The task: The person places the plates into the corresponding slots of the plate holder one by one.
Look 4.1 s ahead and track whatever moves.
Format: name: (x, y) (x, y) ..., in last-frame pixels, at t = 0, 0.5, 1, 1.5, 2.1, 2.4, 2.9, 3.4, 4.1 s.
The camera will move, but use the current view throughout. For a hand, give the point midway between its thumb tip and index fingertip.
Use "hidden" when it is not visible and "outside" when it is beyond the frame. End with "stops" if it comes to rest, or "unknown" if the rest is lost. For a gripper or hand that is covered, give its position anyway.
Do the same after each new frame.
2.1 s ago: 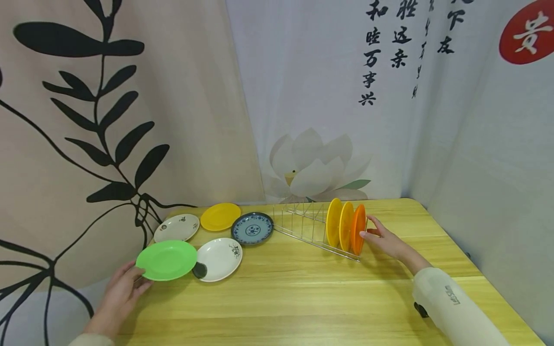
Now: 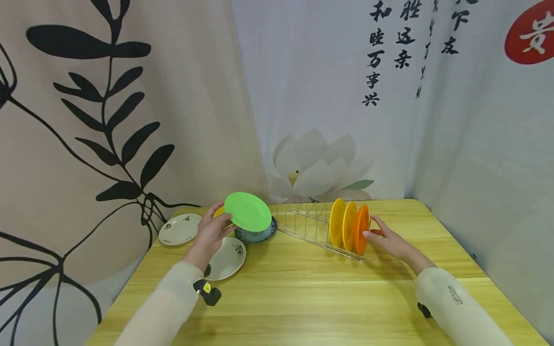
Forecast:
green plastic plate: (248, 211) (262, 203) (281, 197) (300, 196) (314, 200) (318, 204) (323, 215) stops
left hand: (224, 208) (239, 198) (260, 191) (280, 189) (296, 191) (302, 195) (309, 202) (301, 207) (271, 213)

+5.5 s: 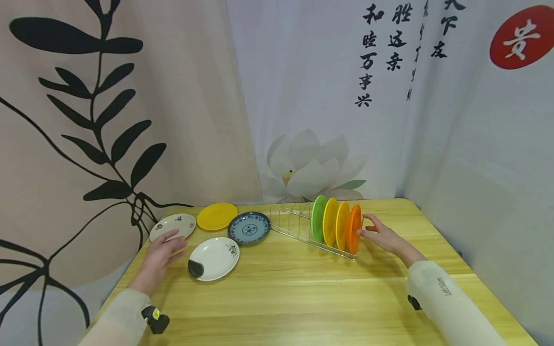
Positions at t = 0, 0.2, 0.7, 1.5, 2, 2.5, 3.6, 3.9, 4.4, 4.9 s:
white plate with dark patch: (214, 259) (214, 259) (214, 259) (214, 259) (216, 257) (217, 257) (215, 259) (214, 258) (212, 251) (216, 234)
left hand: (176, 235) (173, 241) (173, 252) (186, 258) (189, 259) (188, 259) (184, 259) (183, 254) (183, 243) (187, 229)

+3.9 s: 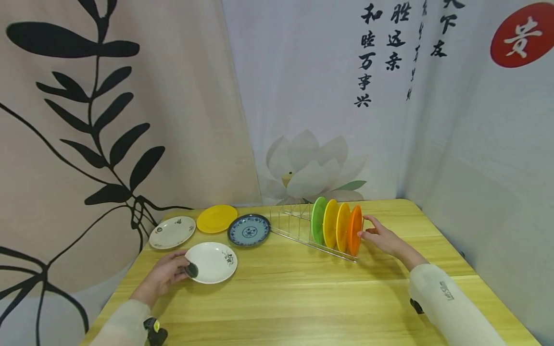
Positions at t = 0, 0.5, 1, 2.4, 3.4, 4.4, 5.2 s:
white plate with dark patch: (210, 262) (208, 256) (212, 239) (248, 209) (279, 200) (299, 202) (307, 217)
left hand: (183, 257) (182, 247) (186, 232) (222, 204) (256, 193) (280, 192) (286, 198)

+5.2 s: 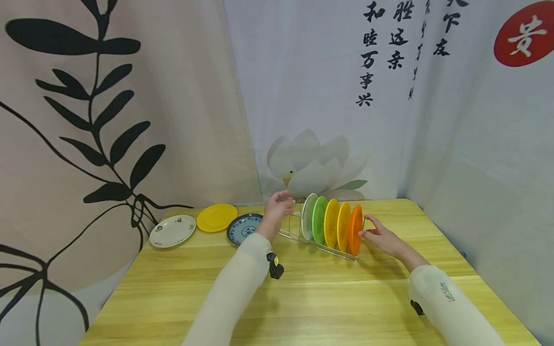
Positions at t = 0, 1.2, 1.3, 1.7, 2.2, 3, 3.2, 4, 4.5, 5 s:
left hand: (287, 197) (230, 200) (225, 202) (215, 217) (217, 229) (223, 235) stops

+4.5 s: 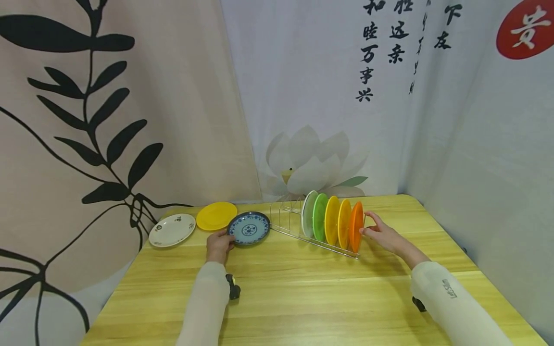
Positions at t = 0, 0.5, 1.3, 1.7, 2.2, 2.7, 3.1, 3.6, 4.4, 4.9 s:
blue patterned plate: (249, 229) (249, 230) (247, 233) (244, 233) (240, 226) (239, 213) (241, 202) (252, 195) (275, 193) (285, 195)
left hand: (226, 235) (226, 234) (223, 233) (219, 231) (214, 224) (213, 213) (216, 203) (228, 193) (253, 188) (265, 189)

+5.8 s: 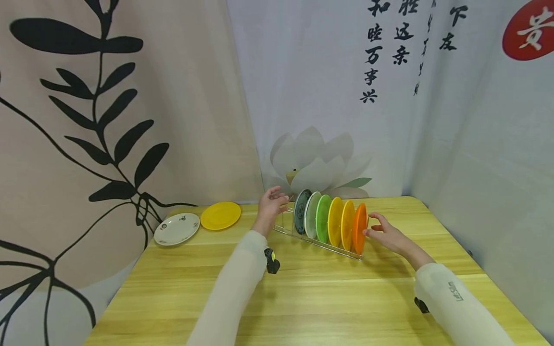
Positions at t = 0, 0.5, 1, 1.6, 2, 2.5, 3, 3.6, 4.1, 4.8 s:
left hand: (279, 192) (266, 195) (237, 202) (195, 213) (175, 222) (157, 234) (154, 243) (159, 244) (168, 243) (169, 244)

